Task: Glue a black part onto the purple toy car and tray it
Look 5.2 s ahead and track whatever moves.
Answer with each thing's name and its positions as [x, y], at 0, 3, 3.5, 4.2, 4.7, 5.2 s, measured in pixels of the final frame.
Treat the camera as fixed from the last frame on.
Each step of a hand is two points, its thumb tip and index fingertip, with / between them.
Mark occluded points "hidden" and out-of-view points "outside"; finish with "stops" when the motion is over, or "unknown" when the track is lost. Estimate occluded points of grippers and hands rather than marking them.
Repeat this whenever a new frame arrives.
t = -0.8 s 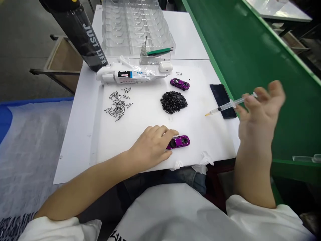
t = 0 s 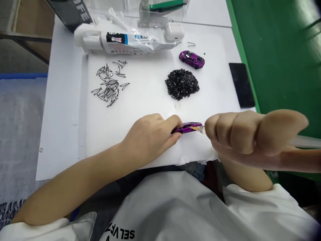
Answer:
glue syringe with orange tip: [251, 136] hidden hidden [260, 88] stops

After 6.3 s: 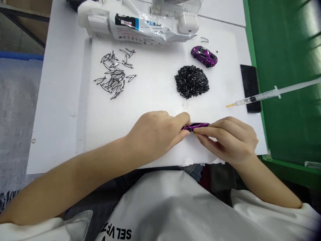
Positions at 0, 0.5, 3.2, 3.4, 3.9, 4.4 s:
small black part: [193, 131] [190, 130] [192, 189] [191, 189] [191, 187] hidden
white tissue: [188, 161] [188, 161] [176, 182] [177, 182] [179, 181] [175, 176]
left hand: [187, 131]/[181, 126] [187, 131]/[181, 126] [190, 188]/[185, 185] [196, 196]/[185, 190] [197, 193]/[187, 189] [167, 196]/[174, 187]
right hand: [195, 130]/[197, 130] [196, 131]/[193, 133] [199, 189]/[200, 195] [196, 189]/[195, 191] [193, 185]/[193, 186] [276, 179]/[296, 184]

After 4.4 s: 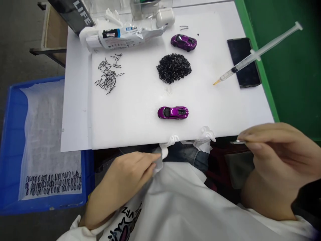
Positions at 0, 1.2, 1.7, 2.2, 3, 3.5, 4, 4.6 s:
small black part: hidden [173, 107] [169, 112] [169, 111] [169, 113] [170, 113] [171, 116] [171, 121]
white tissue: [163, 153] [173, 139] stops
left hand: [152, 165]/[160, 160] [170, 108]/[172, 106] [163, 113]/[166, 111] [164, 113]/[166, 111] [164, 114]/[165, 112] [164, 114]/[166, 112] [165, 117]/[170, 115] [165, 122]/[170, 122]
right hand: [248, 140]/[253, 136] [184, 105]/[181, 104] [191, 101]/[185, 94] [190, 102]/[184, 95] [189, 103]/[184, 97] [190, 102]/[184, 98] [183, 113]/[178, 105] [190, 115]/[177, 106]

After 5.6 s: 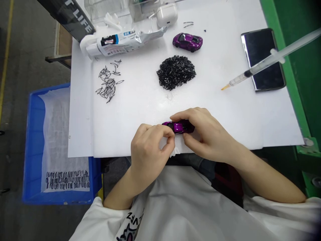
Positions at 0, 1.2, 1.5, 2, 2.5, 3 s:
purple toy car: [178, 127] [177, 130] [177, 129] [175, 125] [174, 134] [169, 133]
left hand: [167, 135]/[171, 137] [168, 136]/[171, 121] [166, 135]/[171, 121] [166, 134]/[168, 130] stops

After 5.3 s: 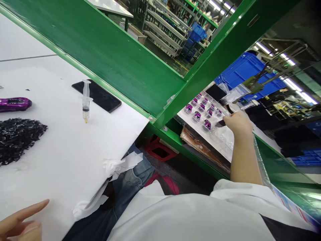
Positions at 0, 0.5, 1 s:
purple toy car: hidden [220, 122] [214, 124]

